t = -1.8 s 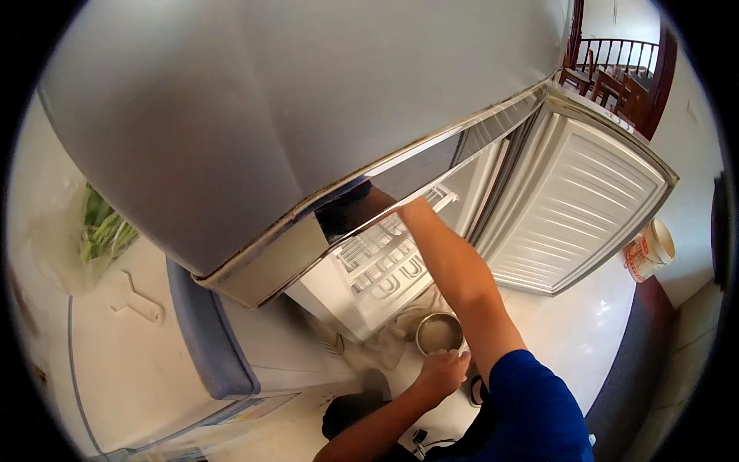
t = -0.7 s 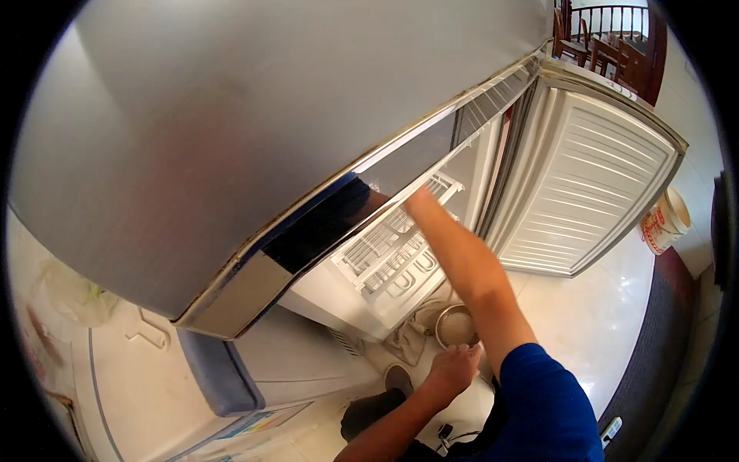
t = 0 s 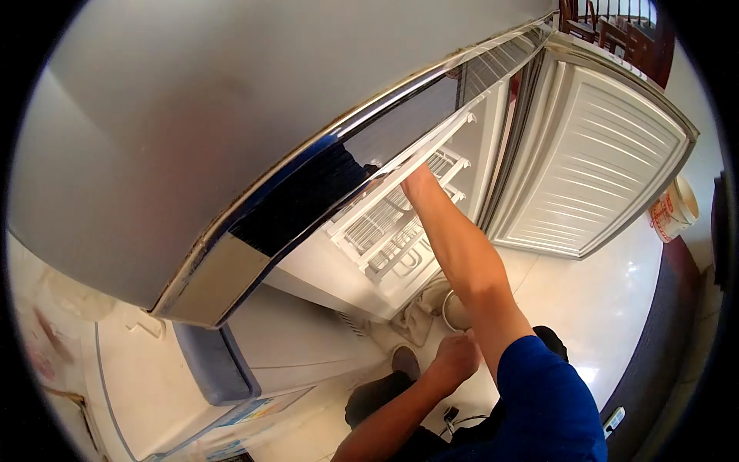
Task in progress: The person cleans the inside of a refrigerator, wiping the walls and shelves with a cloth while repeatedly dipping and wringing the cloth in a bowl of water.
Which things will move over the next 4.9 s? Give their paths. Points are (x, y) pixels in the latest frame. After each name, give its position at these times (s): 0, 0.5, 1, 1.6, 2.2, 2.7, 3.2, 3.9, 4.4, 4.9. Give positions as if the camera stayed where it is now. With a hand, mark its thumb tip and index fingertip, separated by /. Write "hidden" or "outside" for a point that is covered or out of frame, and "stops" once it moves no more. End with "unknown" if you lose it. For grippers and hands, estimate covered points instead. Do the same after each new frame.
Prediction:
left hand: (479, 358)/(475, 346) (478, 356)/(480, 330) (490, 349)/(491, 330) (477, 352)/(467, 346) (488, 342)/(481, 332) (486, 343)/(478, 333) (482, 338)/(487, 332) (484, 338)/(490, 331) (475, 340)/(480, 334) (477, 341)/(482, 335)
right hand: (404, 114)/(381, 110) (401, 133)/(405, 125) (377, 193)/(373, 185) (449, 271)/(446, 272) (438, 190)/(429, 195) (426, 127)/(407, 122) unknown

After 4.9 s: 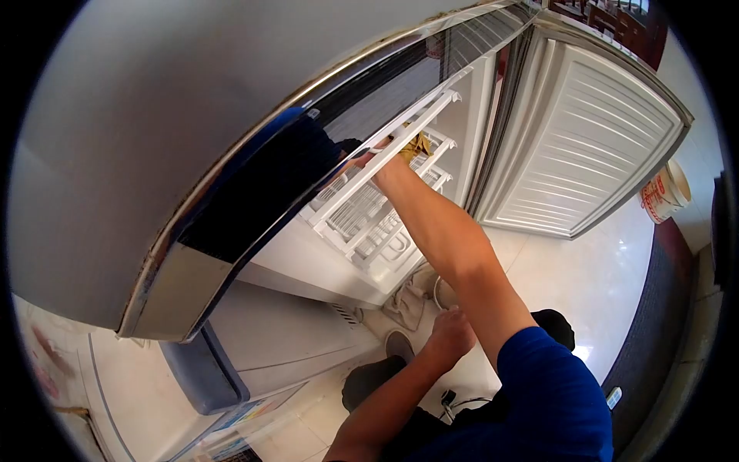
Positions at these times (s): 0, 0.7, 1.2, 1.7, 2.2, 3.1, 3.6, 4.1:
left hand: (470, 326)/(475, 320) (476, 329)/(471, 315) (484, 338)/(478, 330) (480, 336)/(474, 325) (467, 295)/(466, 297) (400, 221)/(415, 210) (445, 269)/(453, 277) (459, 267)/(452, 262)

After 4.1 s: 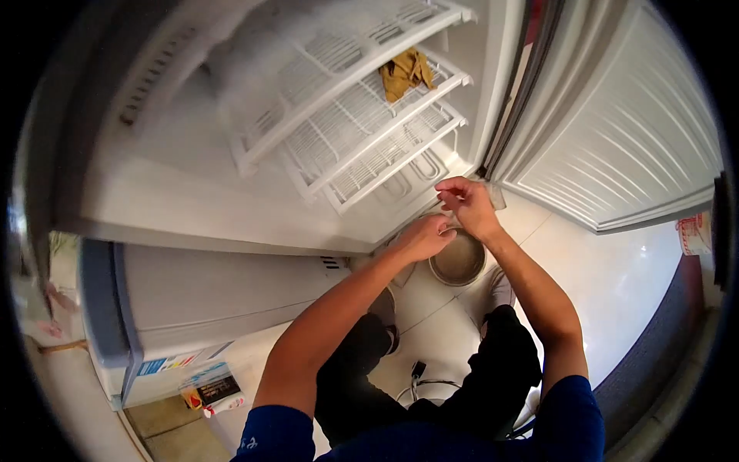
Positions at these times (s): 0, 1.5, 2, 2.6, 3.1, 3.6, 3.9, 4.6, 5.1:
yellow cleaning cloth: (405, 73) (316, 117) (343, 111) (437, 138) (421, 206) (424, 173) (422, 166) (414, 150) (432, 159)
left hand: (453, 236)/(447, 226) (448, 304)/(446, 284) (437, 307)/(440, 278) (436, 307)/(439, 280) (422, 320)/(428, 291) (422, 273)/(427, 249) (426, 185)/(426, 165) (410, 141)/(404, 138) (427, 179)/(435, 170)
right hand: (444, 196)/(438, 188) (340, 117)/(333, 107) (330, 135)/(328, 123) (439, 131)/(426, 131) (421, 198)/(419, 194) (470, 216)/(466, 214) (514, 246)/(508, 238) (507, 255)/(503, 249) (499, 253)/(495, 249)

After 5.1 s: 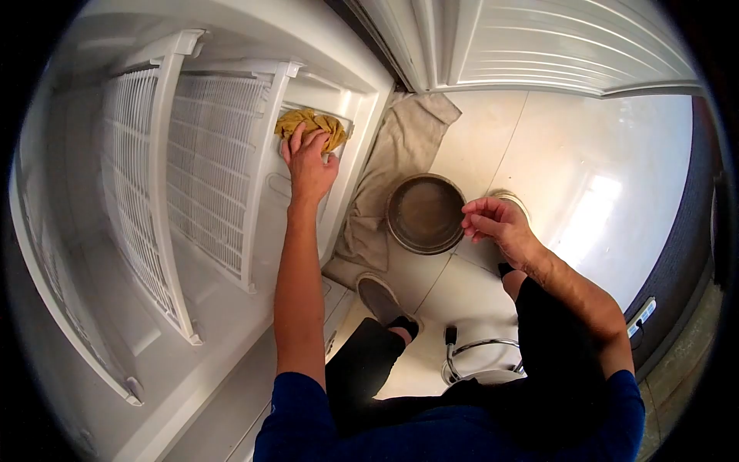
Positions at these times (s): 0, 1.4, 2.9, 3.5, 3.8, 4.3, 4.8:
yellow cleaning cloth: (311, 128) (322, 119) (320, 133) (320, 132) (318, 134) (303, 147) (307, 156)
left hand: (326, 153)/(328, 135) (363, 124)/(359, 110) (330, 111)/(325, 112) (329, 113)/(326, 113) (329, 113)/(328, 114) (329, 171)/(313, 161) (331, 169)/(312, 149)
right hand: (473, 218)/(465, 212) (483, 213)/(475, 208) (323, 283)/(361, 274) (325, 286)/(369, 269) (330, 282)/(368, 268) (395, 261)/(426, 271) (396, 251)/(428, 264)

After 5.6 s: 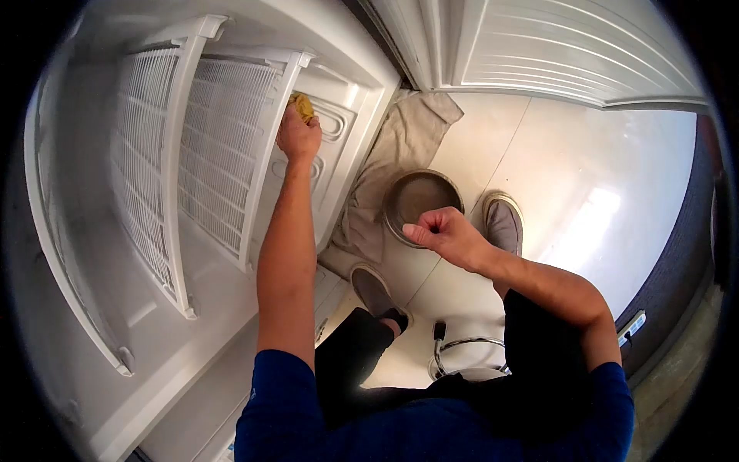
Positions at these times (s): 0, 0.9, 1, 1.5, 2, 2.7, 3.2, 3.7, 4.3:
yellow cleaning cloth: (301, 109) (332, 150) (319, 152) (315, 170) (325, 157) (300, 148) (318, 145) (313, 143) (312, 142)
left hand: (310, 118)/(295, 102) (333, 169)/(328, 154) (313, 170)/(307, 156) (322, 207)/(309, 189) (324, 179)/(320, 159) (307, 169)/(306, 168) (336, 159)/(324, 140) (331, 160)/(312, 140) (331, 157)/(314, 136)

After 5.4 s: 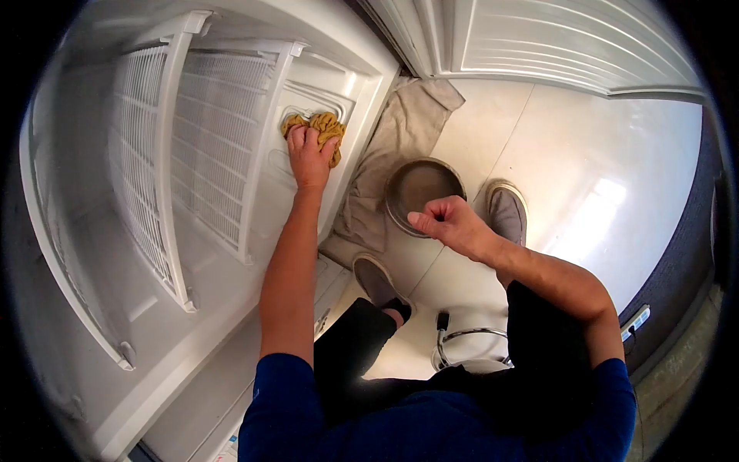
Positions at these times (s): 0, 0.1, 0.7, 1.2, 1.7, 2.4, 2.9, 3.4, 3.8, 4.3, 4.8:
yellow cleaning cloth: (315, 132) (316, 130) (320, 134) (301, 141) (310, 210) (325, 280) (314, 290) (321, 298) (314, 340) (345, 285) (334, 290)
left hand: (337, 139)/(321, 134) (331, 136)/(317, 135) (331, 143)/(306, 122) (269, 159)/(279, 151) (275, 222)/(291, 201) (245, 284)/(244, 265) (256, 292)/(255, 267) (295, 303)/(215, 252) (219, 326)/(186, 327) (314, 260)/(302, 221) (312, 259)/(296, 230)
right hand: (411, 218)/(438, 236) (411, 218)/(438, 236) (413, 215)/(440, 234) (401, 226)/(422, 227) (350, 245)/(327, 173) (358, 266)/(369, 248) (298, 264)/(307, 248) (296, 282)/(293, 268) (385, 356)/(386, 312) (282, 377)/(302, 321) (260, 359)/(304, 314)

